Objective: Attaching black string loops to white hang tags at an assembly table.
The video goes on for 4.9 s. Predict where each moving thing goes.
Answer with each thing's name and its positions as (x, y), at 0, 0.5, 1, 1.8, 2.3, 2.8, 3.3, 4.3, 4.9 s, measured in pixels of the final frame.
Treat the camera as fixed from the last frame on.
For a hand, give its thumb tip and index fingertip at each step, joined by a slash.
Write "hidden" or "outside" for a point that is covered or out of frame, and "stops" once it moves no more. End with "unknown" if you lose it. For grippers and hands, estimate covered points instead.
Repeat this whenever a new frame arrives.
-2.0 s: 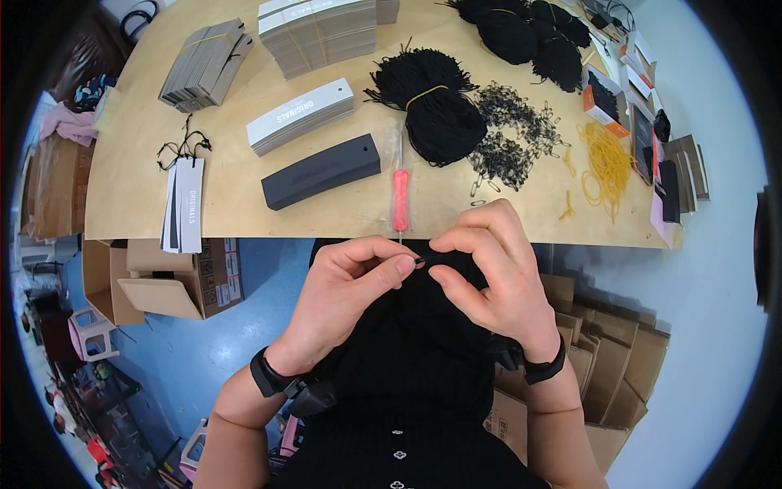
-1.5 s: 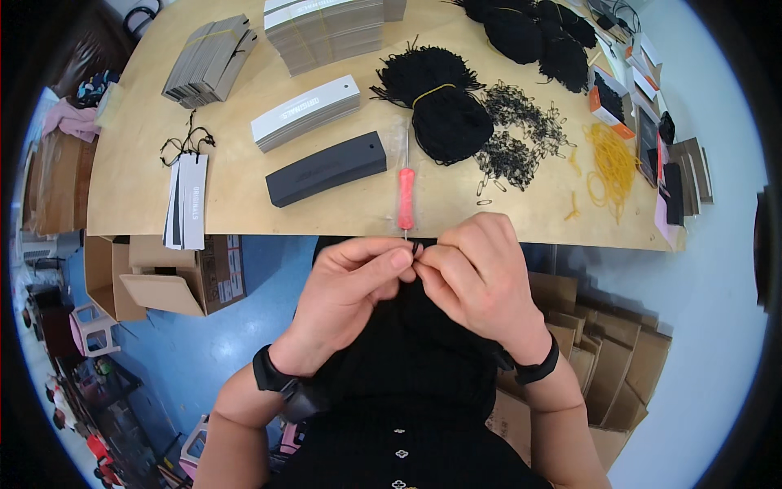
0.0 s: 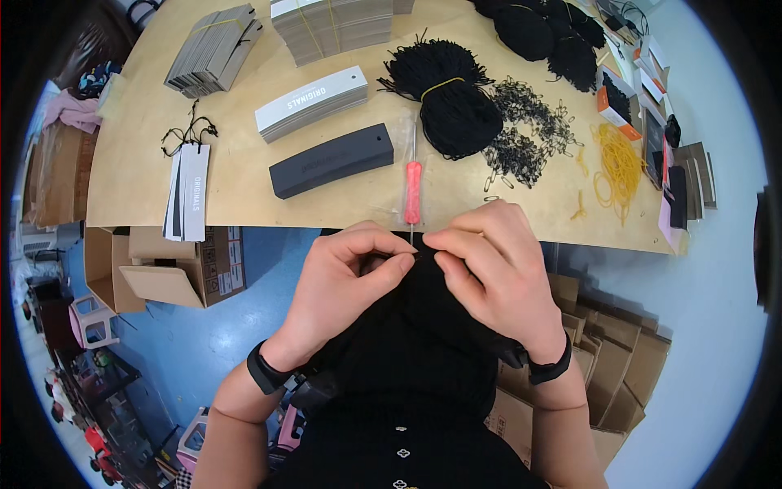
black string loop: (418, 249) (413, 262) (408, 262) (395, 244) (403, 251) (426, 268) (444, 265) (449, 244) (432, 263)
left hand: (406, 262)/(409, 253) (408, 267)/(412, 263) (401, 262)/(406, 255) (379, 250)/(383, 247) (390, 256)/(395, 245) (404, 270)/(414, 262) (387, 270)/(398, 242) (433, 262)/(440, 247) (418, 270)/(422, 257)
right hand: (442, 260)/(444, 245) (433, 270)/(432, 256) (422, 262)/(433, 257) (426, 258)/(424, 243) (418, 258)/(423, 248) (446, 275)/(453, 268) (496, 275)/(501, 274) (445, 265)/(454, 256) (444, 275)/(454, 266)

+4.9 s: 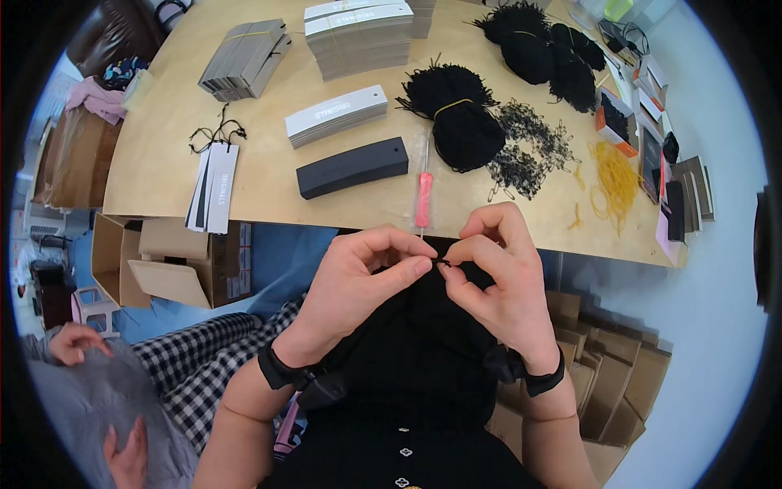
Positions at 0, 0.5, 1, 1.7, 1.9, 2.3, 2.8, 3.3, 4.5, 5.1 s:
black string loop: (440, 260) (416, 181) (393, 138) (343, 123) (349, 119) (338, 122) (380, 229) (425, 246) (423, 253) (428, 261)
left hand: (427, 266)/(430, 256) (408, 179)/(419, 174) (391, 129)/(389, 123) (369, 59)/(368, 57) (363, 56)/(365, 52) (343, 60)/(347, 55) (397, 204)/(400, 182) (410, 260)/(417, 240) (412, 262)/(414, 251) (410, 272)/(411, 263)
right hand: (450, 272)/(459, 263) (443, 262)/(457, 254) (455, 269)/(467, 267) (455, 277)/(467, 276) (455, 282)/(465, 278) (357, 436)/(314, 363) (473, 254)/(478, 228) (432, 249)/(428, 237) (428, 258)/(438, 248) (439, 263)/(446, 261)

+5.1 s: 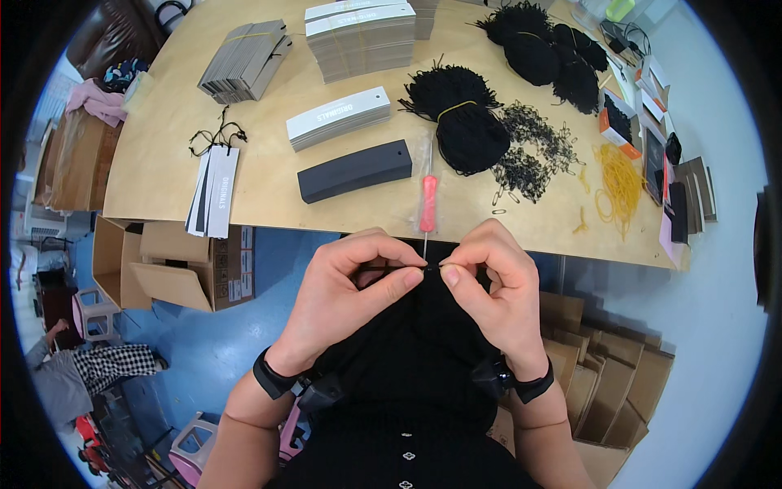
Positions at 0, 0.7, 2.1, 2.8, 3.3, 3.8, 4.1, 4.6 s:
black string loop: (433, 267) (435, 275) (402, 288) (424, 277) (434, 275) (451, 226) (460, 264) (460, 284)
white hang tag: (337, 111) (337, 111) (337, 111) (337, 111) (337, 111) (337, 111) (342, 108) (363, 160)
left hand: (415, 278)/(415, 269) (419, 270)/(420, 269) (413, 291)/(410, 285) (400, 279)/(401, 272) (422, 277)/(425, 269) (417, 200)/(422, 170) (348, 119)/(345, 94) (368, 174)/(365, 146)
right hand: (444, 270)/(451, 267) (444, 282)/(451, 271) (425, 280)/(429, 277) (441, 281)/(448, 274) (432, 299)/(432, 253) (463, 258)/(463, 255) (477, 279)/(479, 277) (475, 294)/(479, 294)

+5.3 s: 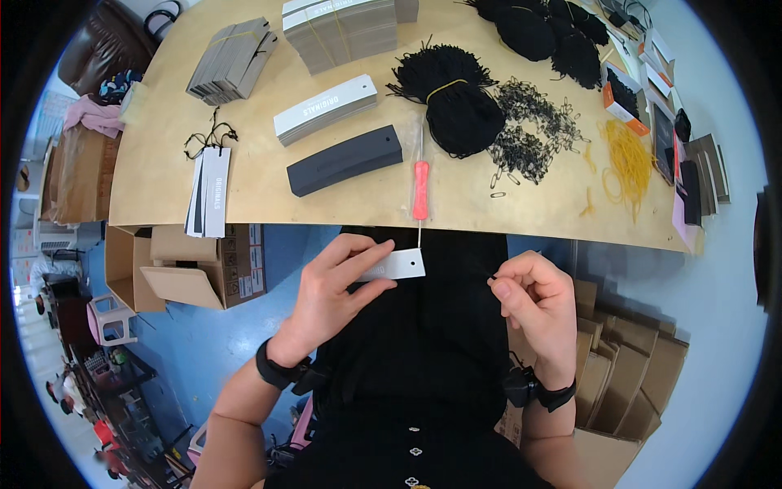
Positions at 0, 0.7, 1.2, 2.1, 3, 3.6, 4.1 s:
black string loop: (479, 274) (438, 257) (413, 302) (408, 290) (172, 95) (238, 116) (238, 116)
white hang tag: (385, 265) (402, 252) (382, 297) (381, 284) (187, 159) (221, 192) (221, 192)
left hand: (388, 283)/(391, 244) (411, 263)/(413, 237) (391, 301)/(408, 283) (387, 293)/(401, 275) (186, 143)/(186, 117) (298, 209)/(307, 188) (440, 173)/(475, 189)
right hand: (493, 282)/(496, 282) (453, 267)/(458, 269) (432, 302)/(432, 290) (419, 304)/(425, 292) (472, 301)/(441, 283) (497, 129)/(497, 113) (468, 254)/(461, 236)

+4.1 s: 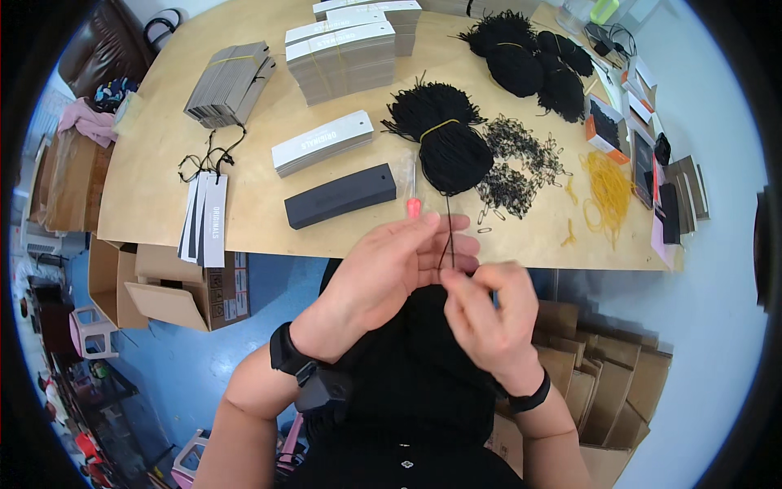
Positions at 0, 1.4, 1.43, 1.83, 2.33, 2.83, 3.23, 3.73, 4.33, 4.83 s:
black string loop: (448, 238) (439, 280) (439, 280) (439, 303) (444, 301) (413, 270) (421, 274) (423, 281) stops
black safety pin: (484, 230) (484, 230) (484, 230) (484, 230) (484, 230) (481, 233) (434, 266) (432, 274) (434, 286) hidden
left hand: (431, 211)/(463, 224) (428, 288)/(451, 293) (427, 289)/(449, 295) (430, 313)/(437, 309) (433, 311)/(438, 300) (408, 277)/(408, 270) (413, 278)/(415, 272) (412, 285)/(418, 276) (419, 287)/(423, 280) (411, 290)/(420, 277)
right hand: (456, 286)/(451, 271) (437, 325)/(449, 312) (442, 323)/(454, 307) (453, 307)/(453, 292) (456, 299)/(457, 289) (489, 235)/(492, 230) (448, 264)/(453, 262) (449, 267)/(450, 268) (447, 288)/(448, 274) (433, 301)/(443, 301)

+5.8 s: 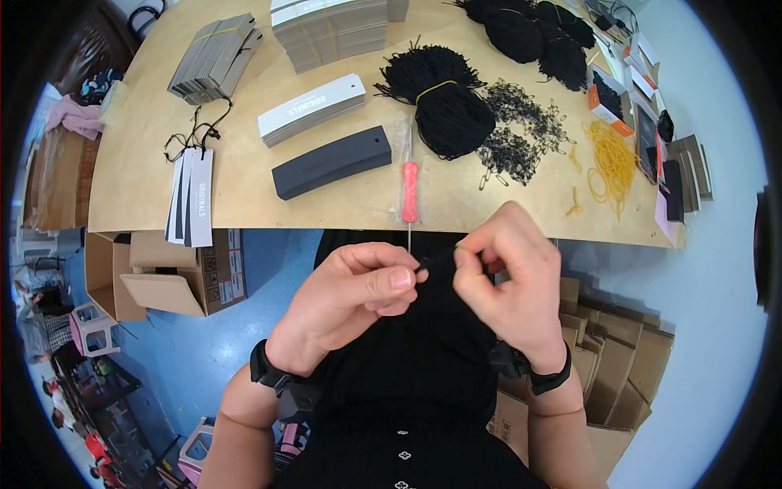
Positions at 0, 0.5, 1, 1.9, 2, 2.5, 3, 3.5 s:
black string loop: (436, 258) (436, 261) (424, 269) (420, 250) (421, 255) (447, 248) (441, 245) (452, 256)
white hang tag: (310, 104) (310, 104) (310, 104) (310, 104) (310, 104) (310, 104) (310, 104) (351, 140)
left hand: (402, 284)/(416, 271) (420, 262)/(427, 248) (411, 259)/(421, 261) (406, 262)/(411, 253) (406, 262)/(413, 253) (371, 255)/(377, 248) (336, 121)/(336, 84) (353, 161)/(346, 133)
right hand: (464, 255)/(477, 254) (446, 274)/(454, 266) (439, 276)/(439, 258) (432, 258)/(440, 251) (435, 258)/(441, 255) (516, 260)/(527, 241) (447, 261)/(453, 259) (466, 275)/(471, 271)

